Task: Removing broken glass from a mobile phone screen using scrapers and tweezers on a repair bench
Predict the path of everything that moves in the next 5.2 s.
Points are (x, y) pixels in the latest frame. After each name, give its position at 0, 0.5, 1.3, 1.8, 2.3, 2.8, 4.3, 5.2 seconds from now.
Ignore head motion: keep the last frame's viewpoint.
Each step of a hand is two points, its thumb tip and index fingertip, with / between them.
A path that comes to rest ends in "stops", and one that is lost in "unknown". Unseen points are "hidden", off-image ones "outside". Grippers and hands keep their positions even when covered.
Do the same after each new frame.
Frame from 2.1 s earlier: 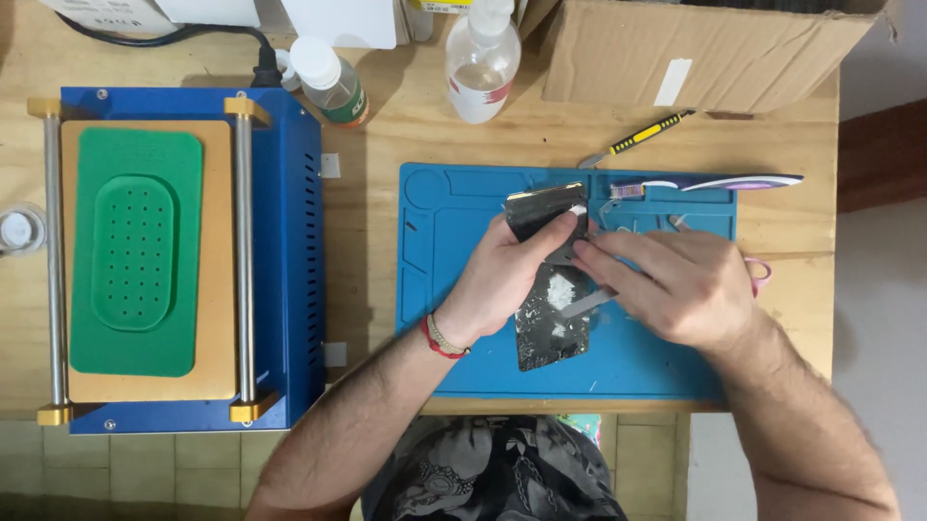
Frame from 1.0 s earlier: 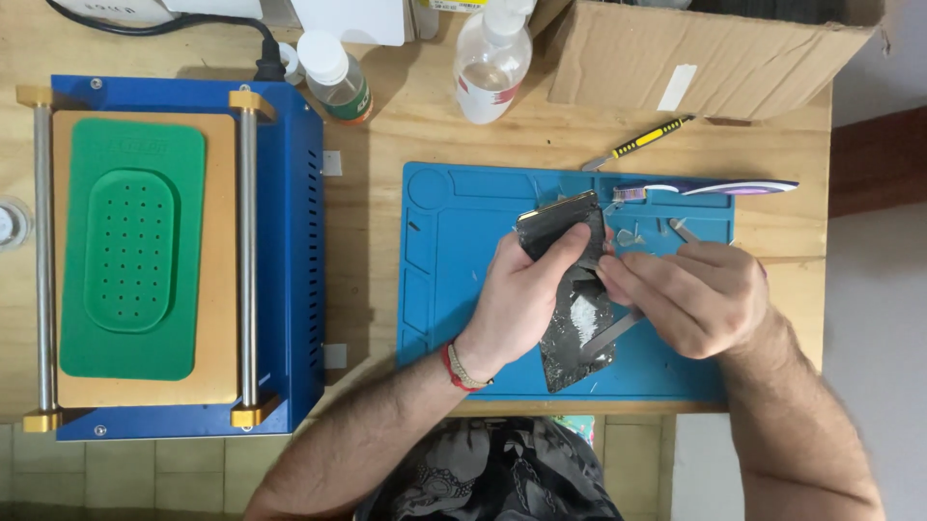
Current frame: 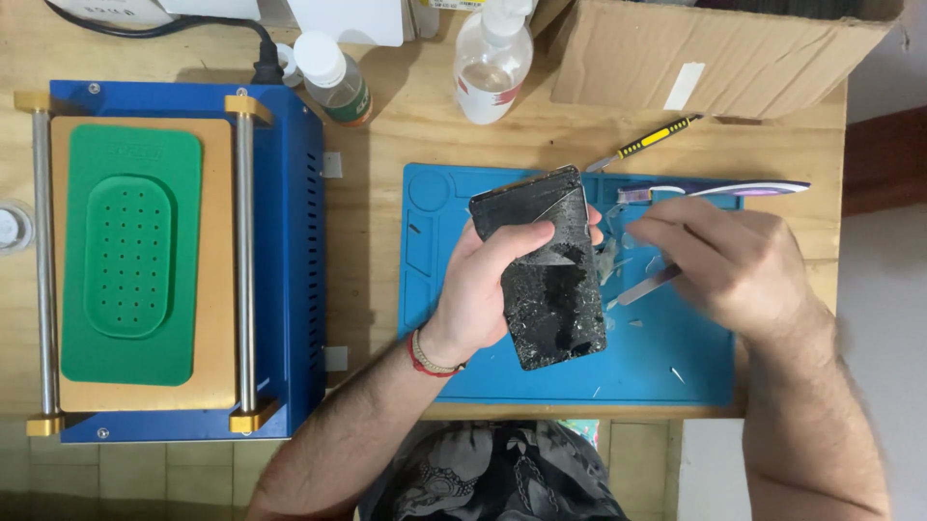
cracked black phone screen: (542, 266) (548, 262) (548, 266) (560, 262) (551, 265) (541, 267) (607, 267) (621, 208)
metal scalpel: (655, 284) (623, 271) (742, 267) (712, 219) (658, 221) (637, 226) (702, 204) (741, 199)
left hand: (550, 227)/(583, 216) (538, 221)/(593, 211) (505, 208)/(597, 222) (494, 195)/(590, 198) (481, 187)/(582, 199) (473, 181)/(572, 201) (614, 264)/(597, 193) (590, 235)/(584, 203)
right hand: (687, 237)/(640, 226) (645, 244)/(607, 245) (640, 244)/(652, 237) (702, 217)/(677, 220) (661, 222)/(636, 224) (635, 216)/(611, 223) (706, 187)/(682, 209) (743, 195)/(718, 191)

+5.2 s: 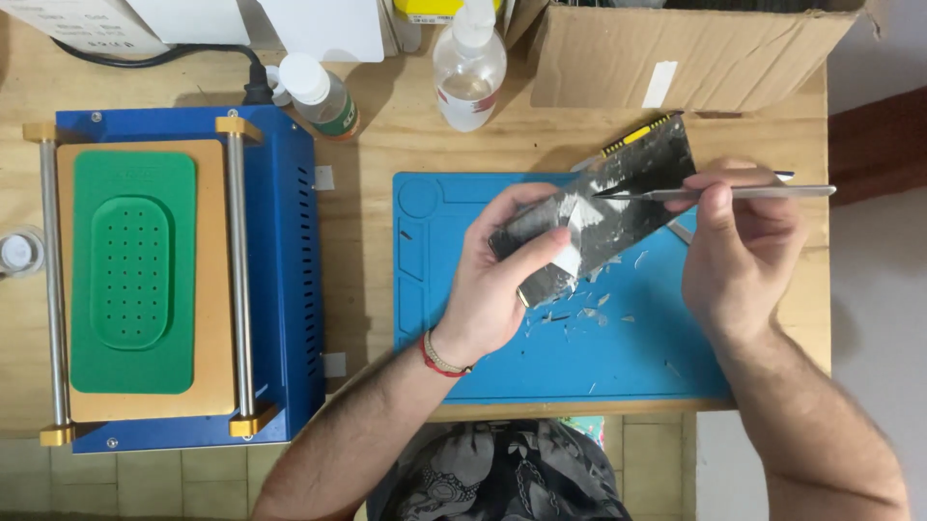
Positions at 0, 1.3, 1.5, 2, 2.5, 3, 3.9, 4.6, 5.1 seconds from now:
cracked black phone screen: (597, 207) (553, 194) (553, 194) (552, 184) (549, 187) (554, 178) (552, 195) (487, 147) (541, 157)
metal scalpel: (716, 192) (629, 212) (628, 215) (628, 219) (618, 219) (619, 209) (598, 237) (624, 220) (644, 220)
left hand: (568, 234)/(562, 203) (536, 203)/(530, 196) (531, 201)/(525, 192) (524, 200)/(514, 187) (526, 207)/(516, 196) (529, 200)/(519, 191) (546, 197)/(536, 189) (454, 179)/(443, 164) (505, 184)/(504, 168)
right hand: (716, 189)/(694, 187) (642, 201)/(621, 206) (640, 204)/(620, 207) (640, 211)/(623, 213) (629, 211)/(612, 212) (643, 196)/(621, 187) (583, 232)/(577, 242) (615, 217)/(604, 207) (623, 215)/(614, 203)

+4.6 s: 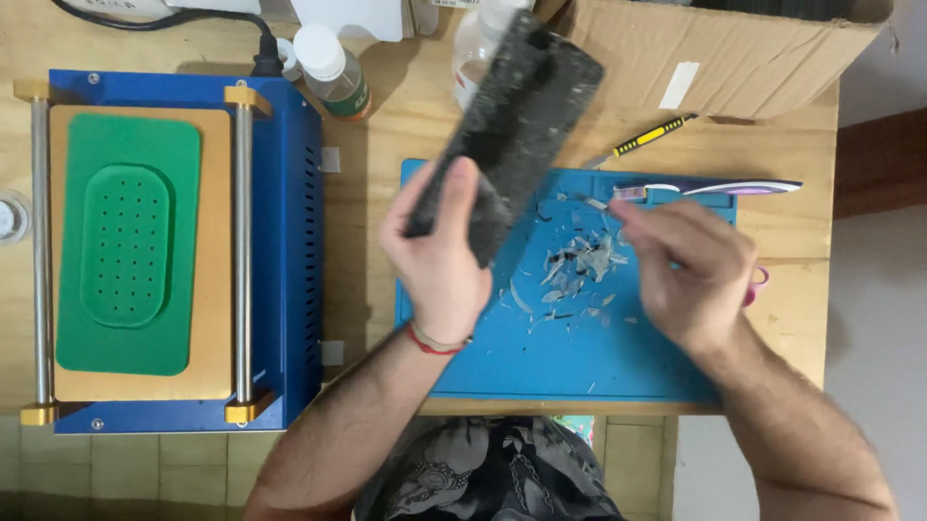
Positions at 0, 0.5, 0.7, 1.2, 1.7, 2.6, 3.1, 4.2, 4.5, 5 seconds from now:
cracked black phone screen: (504, 137) (558, 151) (564, 157) (553, 133) (579, 182) (574, 226) (566, 228) (548, 237) (535, 224) (492, 193)
metal scalpel: (637, 220) (657, 221) (664, 211) (729, 167) (775, 201) (676, 206) (641, 216) (630, 219) (637, 209) (689, 174)
left hand: (469, 168)/(457, 153) (520, 177)/(519, 161) (528, 183)/(529, 158) (532, 186)/(526, 158) (572, 223)/(545, 205) (525, 182)/(624, 209) (527, 181)/(614, 212) (568, 211)/(567, 209) (565, 189)/(562, 190) (498, 165)/(507, 158)
right hand: (628, 216)/(618, 205) (636, 214)/(628, 202) (647, 209)/(651, 201) (736, 176)/(740, 180) (781, 216)/(814, 183) (654, 218)/(664, 210) (621, 224)/(629, 214) (609, 231)/(610, 235) (618, 220)/(619, 219) (688, 168)/(697, 175)

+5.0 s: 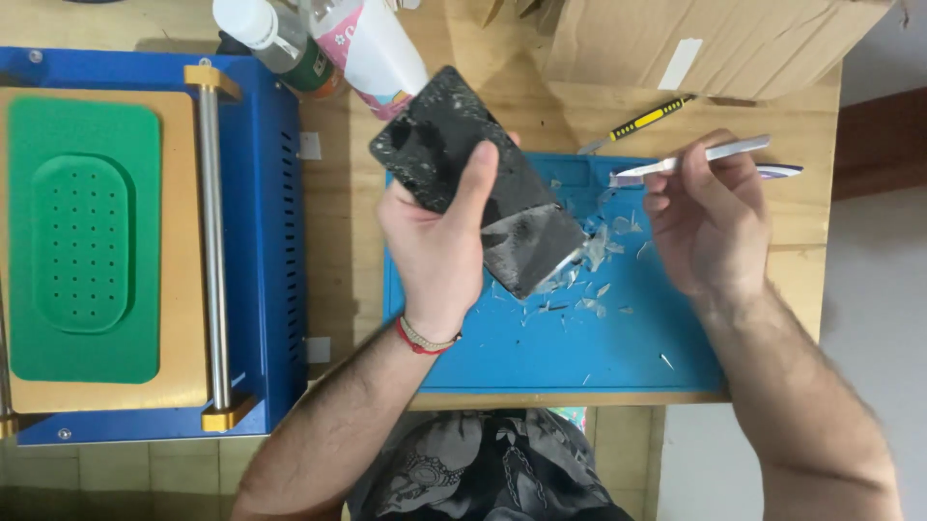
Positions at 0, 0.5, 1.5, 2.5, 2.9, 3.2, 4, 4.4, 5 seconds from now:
cracked black phone screen: (481, 181) (493, 192) (475, 189) (511, 199) (481, 188) (509, 203) (523, 207) (527, 209) (506, 199)
metal scalpel: (688, 159) (660, 200) (621, 214) (635, 210) (705, 162) (666, 237) (598, 279) (595, 278) (767, 213)
left hand: (488, 151)/(497, 143) (501, 160)/(505, 149) (488, 158)/(500, 151) (539, 163)/(549, 171) (492, 154)/(505, 149) (536, 172)/(548, 172) (545, 185)/(556, 181) (553, 185)/(563, 182) (530, 169)/(542, 162)
right hand: (687, 153)/(696, 160) (653, 197)/(635, 188) (606, 219)/(592, 211) (614, 221)/(597, 218) (708, 152)/(694, 160) (591, 253)/(595, 229) (571, 251)/(573, 244) (577, 250)/(575, 246) (801, 185)/(698, 204)

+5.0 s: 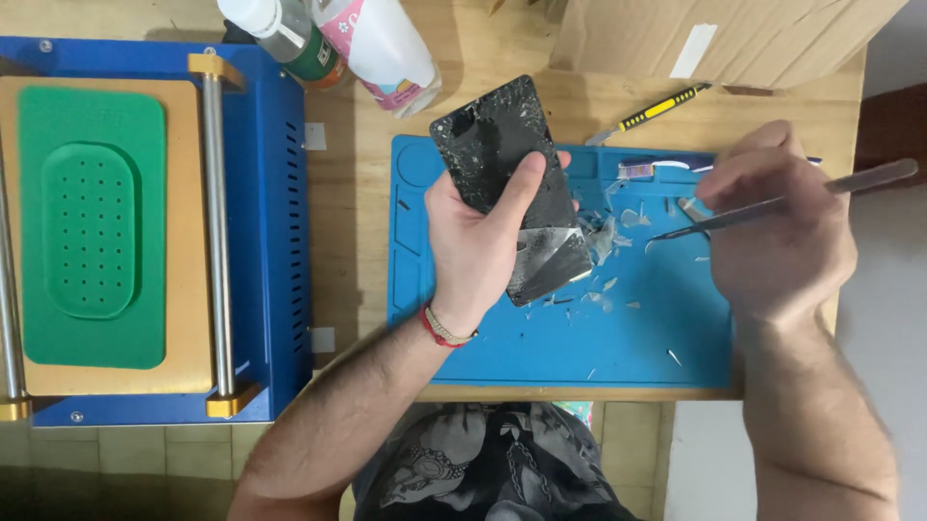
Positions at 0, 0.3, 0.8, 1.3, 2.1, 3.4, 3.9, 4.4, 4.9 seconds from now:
cracked black phone screen: (513, 190) (512, 190) (520, 198) (527, 207) (537, 218) (545, 211) (553, 210) (540, 190) (523, 184)
metal scalpel: (782, 204) (685, 191) (648, 201) (628, 209) (623, 216) (629, 190) (641, 197) (649, 190) (741, 143)
left hand: (537, 158)/(550, 152) (534, 154)/(545, 156) (551, 164)/(562, 164) (555, 172)/(566, 180) (567, 187)/(576, 200) (602, 189)/(593, 181) (480, 150)/(599, 133) (446, 147)/(567, 103) (428, 141)/(549, 95)
right hand: (818, 175)/(711, 196) (690, 178)/(672, 188) (649, 194)/(629, 201) (630, 200)/(611, 215) (624, 206)/(610, 224) (626, 178)/(612, 191) (644, 180)/(622, 199) (663, 171)/(635, 194) (740, 136)/(729, 154)

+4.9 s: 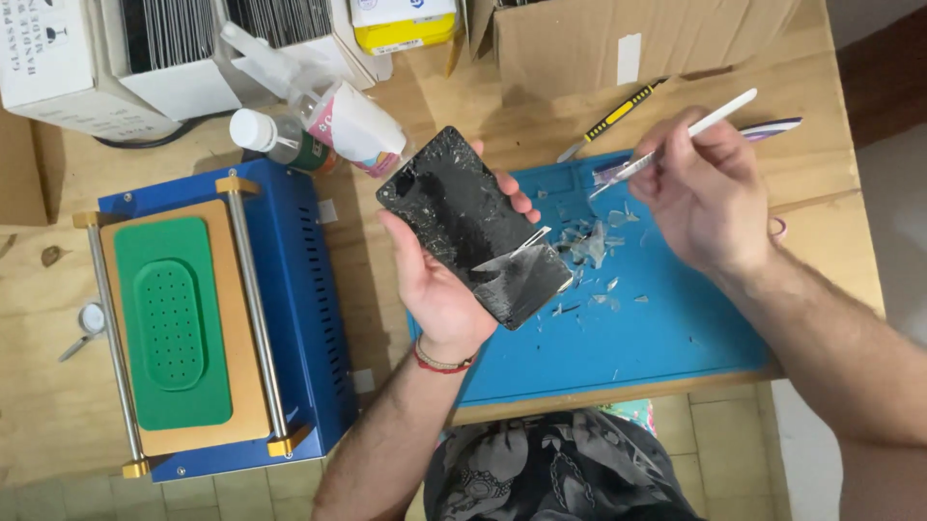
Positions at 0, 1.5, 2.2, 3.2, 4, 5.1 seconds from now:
cracked black phone screen: (475, 227) (523, 239) (514, 231) stops
metal scalpel: (674, 143) (715, 134) (701, 154) (657, 170) (664, 202) (676, 211)
left hand: (385, 213)/(476, 152) (459, 191)/(555, 201) (556, 216)/(561, 215) (555, 225)/(550, 195) (547, 227)/(546, 207) (562, 237)/(551, 235)
right hand: (671, 137)/(665, 155) (655, 147)/(664, 155) (712, 127)/(644, 150) (656, 158)/(636, 173) (651, 208)/(635, 203) (687, 216)/(653, 219)

